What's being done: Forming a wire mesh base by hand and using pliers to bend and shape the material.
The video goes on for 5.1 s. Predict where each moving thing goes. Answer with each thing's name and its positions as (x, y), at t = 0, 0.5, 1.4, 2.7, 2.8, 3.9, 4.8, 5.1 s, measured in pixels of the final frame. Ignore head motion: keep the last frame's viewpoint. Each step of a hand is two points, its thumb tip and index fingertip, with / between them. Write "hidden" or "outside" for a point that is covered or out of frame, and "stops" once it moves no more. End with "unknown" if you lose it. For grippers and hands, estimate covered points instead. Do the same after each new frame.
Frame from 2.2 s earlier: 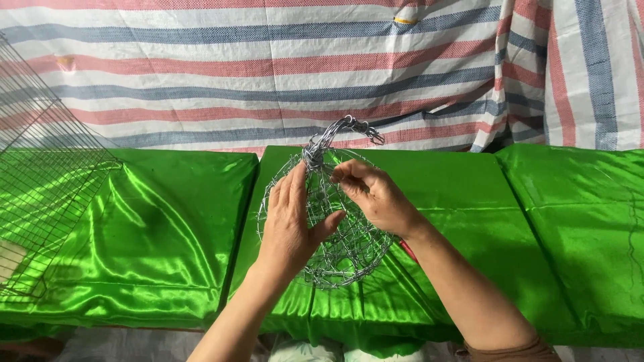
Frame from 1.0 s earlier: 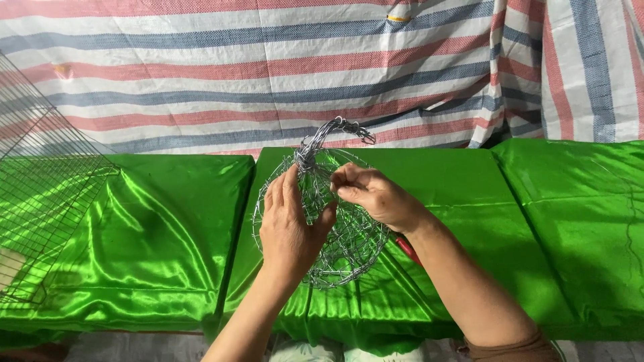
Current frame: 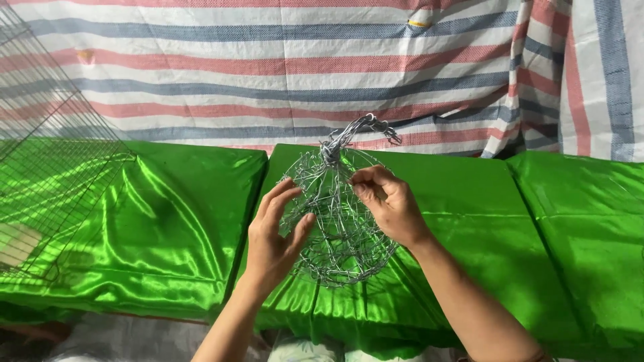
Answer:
silver wire mesh sculpture with curved neck: (337, 211) (334, 214) (334, 214) (331, 213) (330, 212) (323, 212) (329, 212) (330, 213)
left hand: (314, 215)/(300, 187) (310, 198)/(302, 207) (316, 191)/(305, 203) (322, 192)/(305, 214) (322, 192)/(301, 215) (285, 220)/(278, 195) (297, 216)/(294, 217) (300, 216)/(295, 218)
right hand: (356, 189)/(348, 185) (357, 191)/(350, 187) (357, 189)/(353, 187) (355, 188)/(350, 185) (358, 188)/(352, 184) (364, 207)/(362, 190) (380, 211)/(377, 196) (380, 210)/(378, 197)

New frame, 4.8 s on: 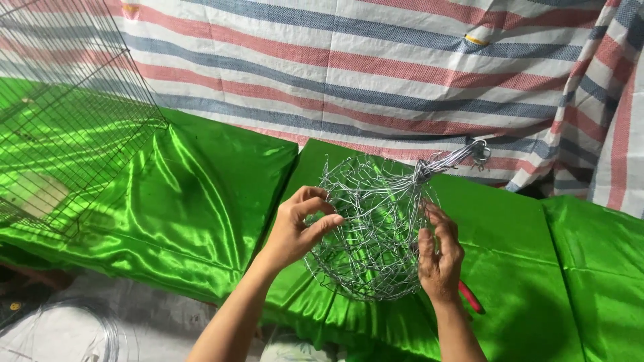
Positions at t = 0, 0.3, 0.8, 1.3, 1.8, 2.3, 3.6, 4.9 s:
silver wire mesh sculpture with curved neck: (372, 221) (373, 222) (374, 223) (377, 226) (386, 226) (386, 227) (404, 230) (402, 234)
left hand: (342, 221)/(336, 220) (346, 221)/(337, 222) (337, 222)/(338, 202) (348, 220)/(340, 216) (373, 208)/(368, 209) (378, 206)/(365, 208) (386, 216)/(370, 229) (386, 209)/(360, 231)
right hand: (425, 230)/(424, 213) (424, 229)/(424, 214) (426, 230)/(425, 213) (426, 230)/(422, 216) (419, 231)/(415, 217) (417, 231)/(413, 217) (406, 221)/(415, 188) (405, 225)/(414, 191)

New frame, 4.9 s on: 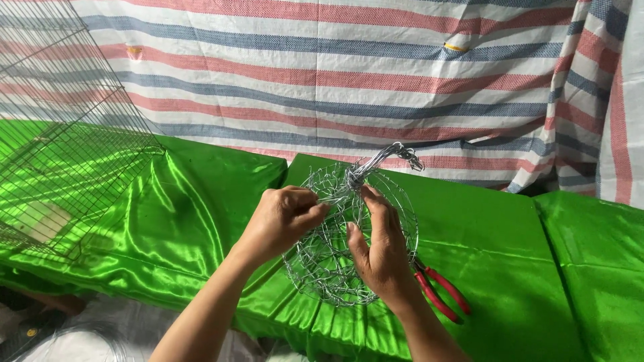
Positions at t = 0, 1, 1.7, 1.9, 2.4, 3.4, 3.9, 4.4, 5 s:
silver wire mesh sculpture with curved neck: (347, 231) (344, 230) (336, 225) (333, 223) (334, 218) (329, 234) (329, 225) (329, 220) (331, 219)
left hand: (328, 208)/(305, 229) (329, 209)/(328, 206) (284, 200)/(292, 183) (274, 211)/(279, 194) (276, 233)/(284, 216) (321, 232)/(314, 191) (348, 217)/(327, 193) (363, 231)/(339, 204) (363, 231)/(338, 202)
right hand: (352, 223)/(361, 191) (354, 227)/(366, 192) (378, 209)/(383, 184) (380, 202)/(378, 172) (393, 184)/(391, 164) (369, 187)/(352, 181) (395, 225)/(392, 216) (373, 223)/(374, 207) (384, 227)/(380, 218)

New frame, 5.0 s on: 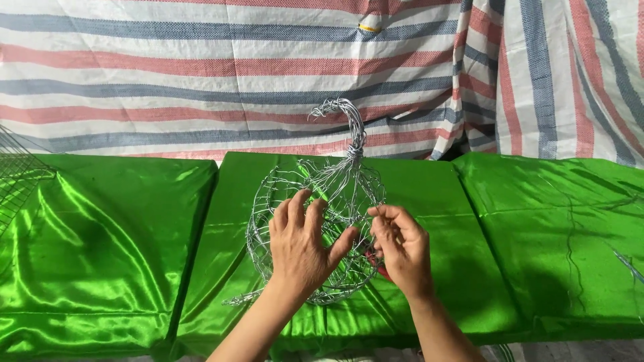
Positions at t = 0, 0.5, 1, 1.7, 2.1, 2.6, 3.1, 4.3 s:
left hand: (358, 228)/(323, 204) (358, 228)/(325, 204) (354, 225)/(320, 198) (330, 214)/(303, 193) (328, 212)/(302, 191) (325, 209)/(305, 190) (323, 210)/(305, 188) (334, 239)/(312, 205)
right hand: (376, 221)/(368, 211) (382, 217)/(373, 209) (370, 213)/(363, 199) (346, 197)/(341, 190) (352, 193)/(347, 190) (352, 197)/(345, 189) (356, 193)/(347, 185) (367, 199)/(355, 181)

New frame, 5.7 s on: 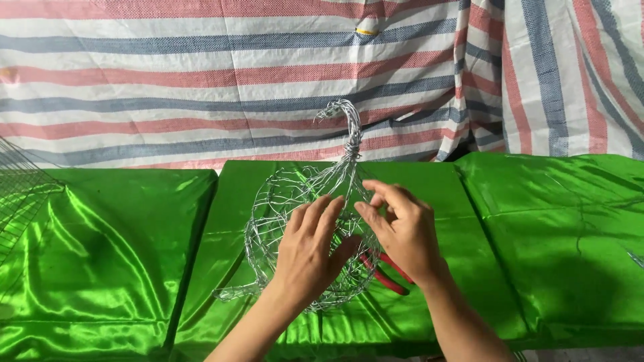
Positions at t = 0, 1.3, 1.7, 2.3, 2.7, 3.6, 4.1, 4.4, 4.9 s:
left hand: (359, 239)/(339, 198) (359, 223)/(349, 224) (361, 224)/(350, 228) (359, 223)/(346, 227) (359, 224)/(347, 212) (356, 224)/(348, 217) (374, 242)/(352, 223) stops
right hand: (359, 206)/(364, 185) (374, 200)/(384, 229) (375, 206)/(388, 236) (378, 210)/(385, 236) (381, 211)/(374, 201) (386, 214)/(402, 209) (383, 207)/(396, 197) (377, 206)/(397, 199) (380, 198)/(398, 201)

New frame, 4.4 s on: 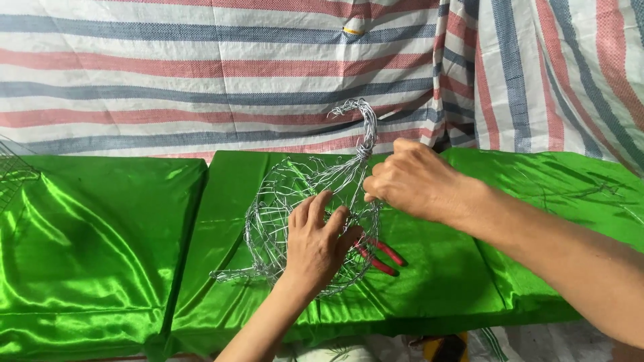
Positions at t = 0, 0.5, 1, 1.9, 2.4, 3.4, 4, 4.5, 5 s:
left hand: (363, 228)/(346, 212) (364, 227)/(346, 213) (365, 228)/(345, 214) (364, 229)/(340, 210) (362, 226)/(343, 210) (357, 230)/(340, 209) (357, 230)/(340, 212) (364, 234)/(339, 213) (369, 242)/(341, 213)
right hand: (370, 197)/(387, 191) (375, 188)/(391, 191) (369, 197)/(402, 197) (361, 207)/(374, 193) (357, 209)/(378, 198) (367, 198)/(353, 182) (369, 176)/(363, 194) (380, 178)/(371, 195) (366, 185)/(369, 204)

